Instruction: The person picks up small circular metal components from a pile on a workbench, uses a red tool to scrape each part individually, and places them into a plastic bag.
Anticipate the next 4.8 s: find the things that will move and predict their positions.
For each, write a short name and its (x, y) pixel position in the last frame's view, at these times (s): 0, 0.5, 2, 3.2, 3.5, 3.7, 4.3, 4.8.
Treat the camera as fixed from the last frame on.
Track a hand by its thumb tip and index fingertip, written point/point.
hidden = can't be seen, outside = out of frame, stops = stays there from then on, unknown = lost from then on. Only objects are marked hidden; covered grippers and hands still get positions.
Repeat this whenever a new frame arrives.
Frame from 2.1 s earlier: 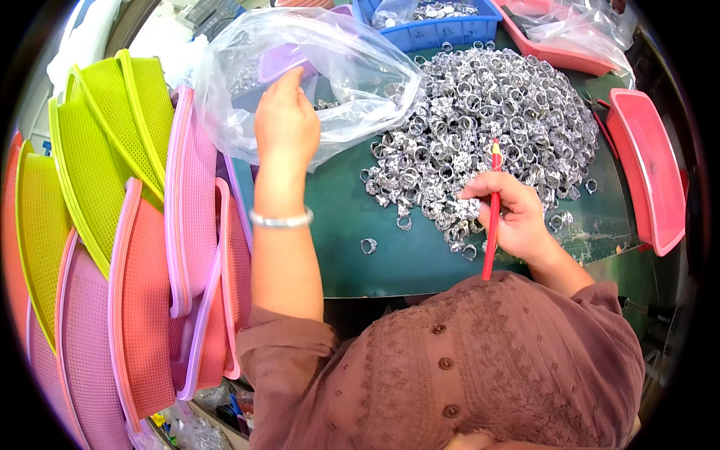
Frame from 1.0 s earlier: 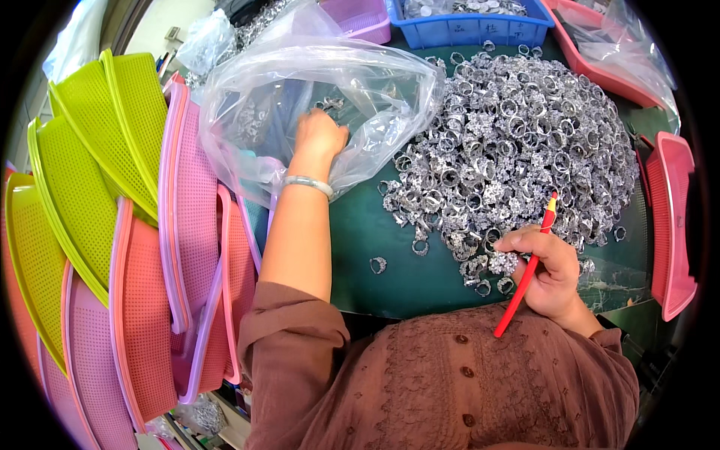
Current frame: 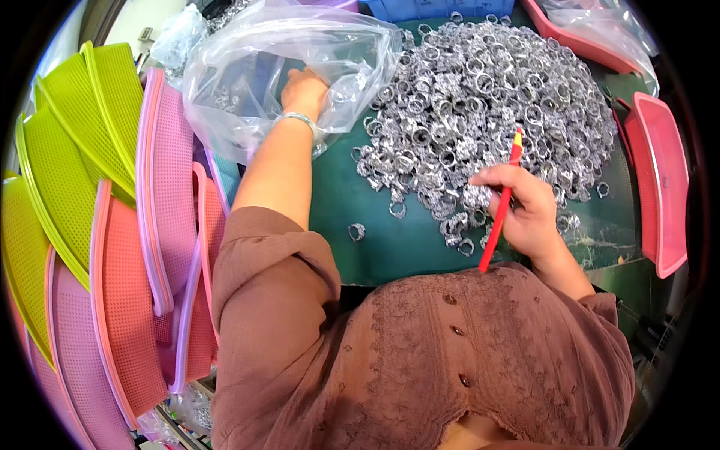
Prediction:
red pencil tool: (504, 202) (487, 208) (445, 236) stops
pair of ornate silver rings: (477, 197) (461, 205) (420, 237) stops
silver ring: hidden hidden (365, 241) (306, 248) hidden hidden hidden hidden
silver ring: hidden hidden (323, 226) (323, 226) (323, 226) (323, 226) (320, 230) (343, 235)
left hand: (322, 75)/(311, 78) (332, 189)/(325, 192) (377, 243)/(378, 212) (314, 249)/(299, 234) (313, 240)/(299, 220) (321, 232)/(321, 212) (321, 232)/(314, 229) (343, 237)/(347, 231)
right hand: (494, 194)/(482, 179) (479, 202)/(465, 183) (435, 232)/(419, 215) (434, 228)/(420, 212) (437, 230)/(423, 214) stops

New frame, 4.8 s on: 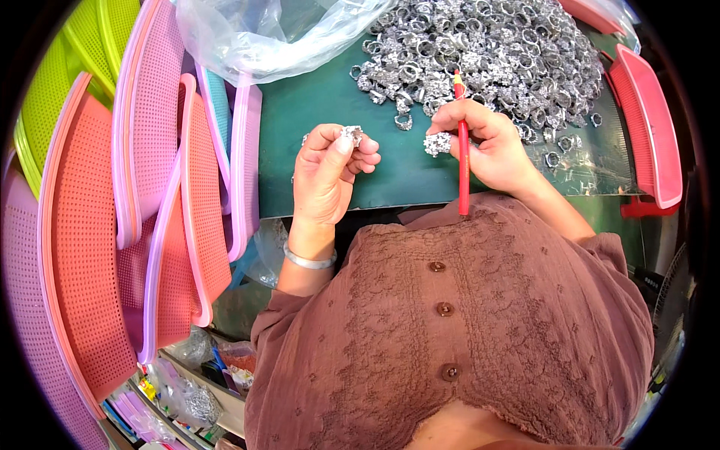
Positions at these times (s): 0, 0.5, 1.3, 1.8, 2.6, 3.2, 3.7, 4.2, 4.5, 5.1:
red pencil tool: (464, 142) (464, 143) (465, 142) (470, 141) (470, 143) (470, 143) (474, 143) (481, 141) (490, 141) (501, 130)
pair of ornate silver rings: (438, 143) (438, 144) (438, 144) (443, 142) (443, 145) (443, 143) (450, 143) (456, 140) (465, 140) (472, 125)
silver ring: (352, 135) (379, 139) (296, 165) hidden hidden hidden hidden hidden hidden hidden
silver ring: (309, 140) (309, 140) (309, 140) (313, 116) (327, 129) (312, 164) (309, 156) (300, 134) (300, 103) hidden
left hand: (350, 141)/(353, 136) (384, 151)/(362, 126) (304, 155)/(292, 138) (304, 125)/(314, 116) (322, 139)/(327, 126) (327, 163)/(306, 155) (317, 146)/(305, 145) (286, 119)/(299, 122) (275, 79)/(299, 80) (340, 16)/(321, 0)
right hand: (452, 141)/(437, 121) (452, 140)/(438, 122) (452, 142)/(438, 123) (458, 141)/(444, 121) (457, 143)/(443, 122) (457, 141)/(444, 122) (463, 141)/(450, 121) (470, 139)/(458, 119) (477, 136)/(468, 116) (486, 123)/(481, 100)

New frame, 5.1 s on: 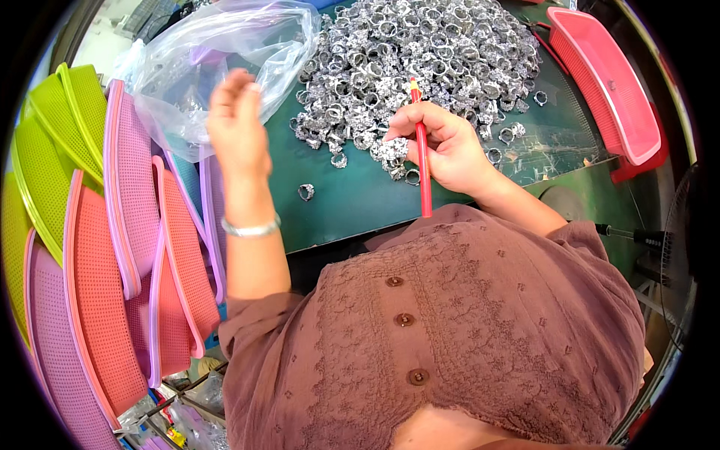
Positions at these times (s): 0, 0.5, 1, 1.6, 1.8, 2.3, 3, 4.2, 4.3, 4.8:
red pencil tool: (422, 146) (410, 153) (405, 151) (404, 145) (404, 149) (403, 167) (440, 75) (406, 77) (407, 72) (392, 67)
pair of ornate silver rings: (391, 150) (380, 154) (373, 157) (370, 156) (370, 160) (375, 181) (357, 177) (357, 179) stops
left hand: (256, 86)/(242, 73) (382, 168)/(364, 131) (376, 171)/(358, 137) (377, 171)/(366, 142) (379, 174)/(368, 147) (385, 193)/(378, 166) (369, 181)/(367, 161) (360, 188)/(363, 161) stops
right hand: (407, 143)/(393, 124) (397, 151)/(381, 132) (390, 150)/(377, 133) (381, 151)/(375, 123) (381, 155)/(375, 128) (389, 179)/(386, 157) (429, 71)/(433, 65) (401, 74)/(395, 70) (402, 69)/(396, 66) (392, 69)/(379, 60)

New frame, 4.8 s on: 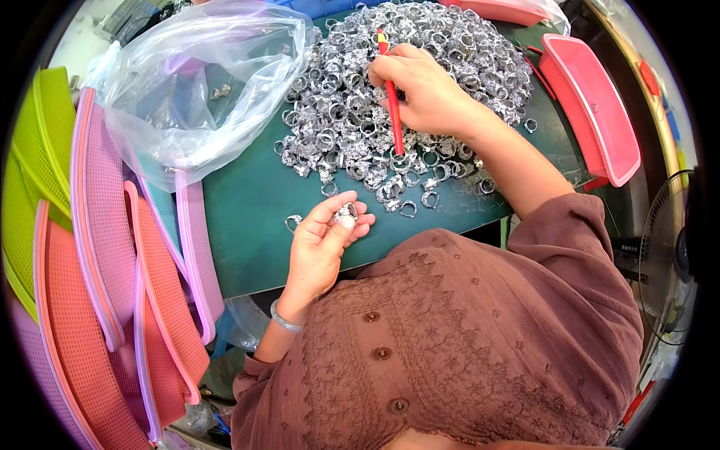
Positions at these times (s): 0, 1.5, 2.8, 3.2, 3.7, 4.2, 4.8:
red pencil tool: (391, 92) (337, 87) (345, 111) (370, 106) (373, 207) (373, 222) (376, 211)
pair of ornate silver rings: (345, 213) (317, 231) (317, 235) (316, 235) (325, 232) (334, 234) (334, 225)
left hand: (349, 219)/(353, 195) (326, 236)/(325, 213) (324, 241)/(320, 220) (325, 243)/(320, 220) (331, 237)/(327, 219) (341, 239)/(330, 214) (345, 236)/(325, 207)
right hand: (390, 94)/(379, 84) (337, 84)/(327, 76) (327, 122)/(324, 112) (342, 122)/(347, 106) (356, 221)/(353, 205) (349, 249)/(351, 220) (357, 226)/(356, 210)

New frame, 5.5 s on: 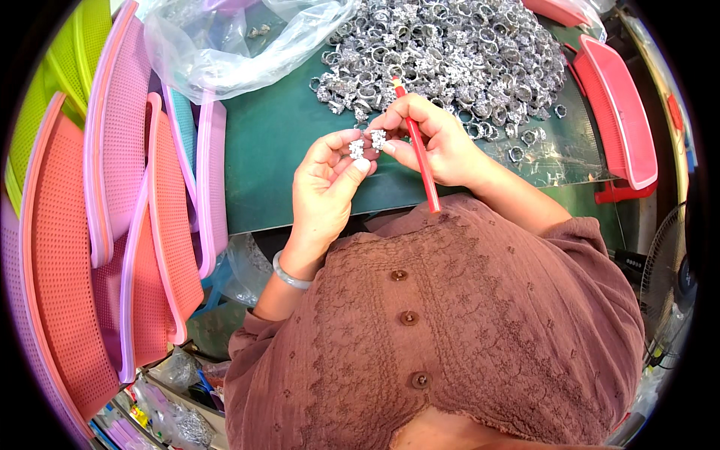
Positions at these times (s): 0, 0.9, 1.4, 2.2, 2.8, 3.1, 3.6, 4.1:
red pencil tool: (417, 143) (377, 184) (385, 205) (563, 114) (551, 105) (536, 91) (556, 98) (470, 210)
pair of ornate silver rings: (367, 144) (335, 184) (350, 203) (356, 181) (356, 182) (357, 183) (358, 184) (218, 315)
left hand: (368, 162)/(357, 131) (337, 195)/(325, 167) (346, 207)/(336, 182) (362, 188)/(354, 168) (362, 189)/(355, 170) (363, 190)/(355, 170) (364, 192)/(359, 170) (224, 317)/(211, 307)
right hand: (389, 148)/(383, 129) (356, 199)/(347, 175) (370, 220)/(372, 200) (552, 106)/(560, 100) (537, 100)/(548, 92) (530, 87)/(534, 80) (541, 96)/(550, 86) (433, 231)/(398, 192)

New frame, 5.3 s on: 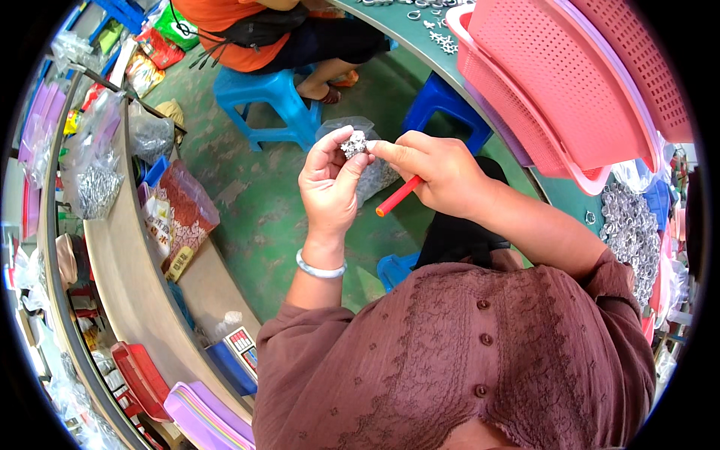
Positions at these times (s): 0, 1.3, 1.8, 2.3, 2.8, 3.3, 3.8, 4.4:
red pencil tool: (405, 190) (516, 233) (524, 236) (522, 237) (524, 236) (521, 238) (523, 241) (527, 248)
pair of ornate silver rings: (353, 145) (313, 40) (319, 20) (313, 21) (315, 17) (323, 21) (340, 28) (378, 73)
left hand: (363, 156)/(345, 126) (315, 37)/(313, 37) (315, 17)/(320, 22) (310, 17)/(315, 23) (310, 13)/(314, 20) (317, 19)/(320, 22) (343, 31)/(340, 22) (344, 67)/(375, 63)
right hand: (412, 173)/(372, 147) (495, 211)/(492, 197) (503, 218)/(500, 202) (502, 219)/(499, 205) (504, 220)/(502, 206) (501, 222)/(499, 208) (503, 223)/(501, 208) (505, 229)/(503, 214)

